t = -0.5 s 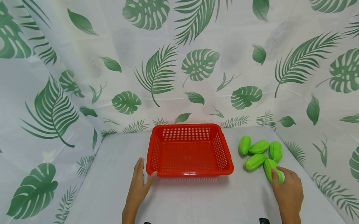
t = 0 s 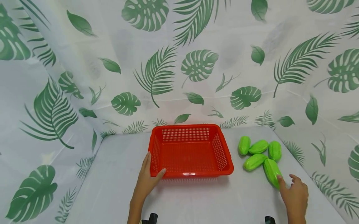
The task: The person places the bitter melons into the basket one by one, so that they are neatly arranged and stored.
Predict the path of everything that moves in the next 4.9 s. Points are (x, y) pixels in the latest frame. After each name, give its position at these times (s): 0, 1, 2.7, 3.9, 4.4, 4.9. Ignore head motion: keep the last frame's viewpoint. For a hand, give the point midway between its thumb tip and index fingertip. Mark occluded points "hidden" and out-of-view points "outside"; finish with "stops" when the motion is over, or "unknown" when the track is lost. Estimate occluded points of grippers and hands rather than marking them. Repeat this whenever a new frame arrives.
green bitter melon: (273, 173) (273, 171) (281, 178) (265, 160) (231, 139) (205, 139)
right hand: (291, 175) (281, 172) (299, 173) (271, 155) (239, 137) (212, 136)

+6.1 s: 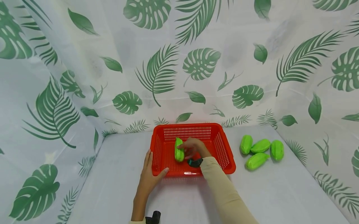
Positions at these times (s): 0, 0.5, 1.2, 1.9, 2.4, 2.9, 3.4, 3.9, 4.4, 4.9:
green bitter melon: (179, 150) (173, 152) (169, 152) (166, 150) stops
right hand: (185, 148) (180, 149) (176, 153) (174, 151) (174, 151) (175, 151) (177, 147) (187, 138) (224, 142) (274, 165)

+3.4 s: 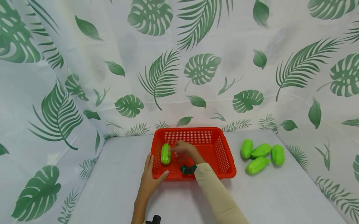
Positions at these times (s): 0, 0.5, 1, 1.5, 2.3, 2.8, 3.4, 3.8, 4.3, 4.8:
green bitter melon: (257, 166) (257, 166) (257, 166) (257, 166) (257, 166) (258, 165) (259, 164) (260, 165) (263, 168) (272, 171)
right hand: (177, 150) (188, 141) (225, 145) (275, 169) (263, 171) (258, 166) (263, 164) (265, 166) (272, 170) (282, 174)

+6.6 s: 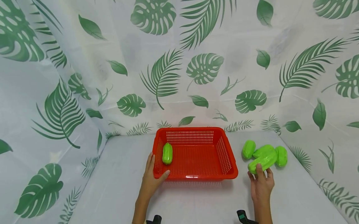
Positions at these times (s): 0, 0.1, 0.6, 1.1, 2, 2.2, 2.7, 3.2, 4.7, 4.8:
green bitter melon: (263, 162) (261, 162) (252, 160) (253, 159) (238, 151) (229, 144) (210, 137) (195, 142) (177, 154) (177, 153)
right hand: (266, 164) (265, 163) (263, 159) (262, 156) (247, 146) (238, 141) (218, 133) (202, 138) (183, 151) (183, 151)

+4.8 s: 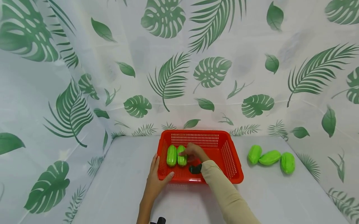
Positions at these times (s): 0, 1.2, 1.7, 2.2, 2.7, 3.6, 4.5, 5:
right hand: (188, 153) (188, 152) (188, 154) (189, 155) (188, 155) (194, 151) (236, 138) (281, 148)

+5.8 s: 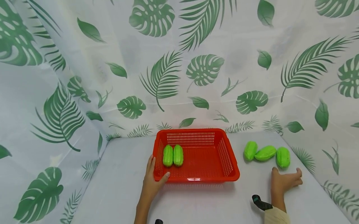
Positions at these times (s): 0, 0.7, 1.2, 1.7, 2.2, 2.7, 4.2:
green bitter melon: (283, 157) (283, 157) (283, 157) (283, 158) (283, 157) (284, 158) (292, 161)
right hand: (293, 168) (290, 165) (290, 164) (291, 164) (291, 162) (292, 164) (304, 161)

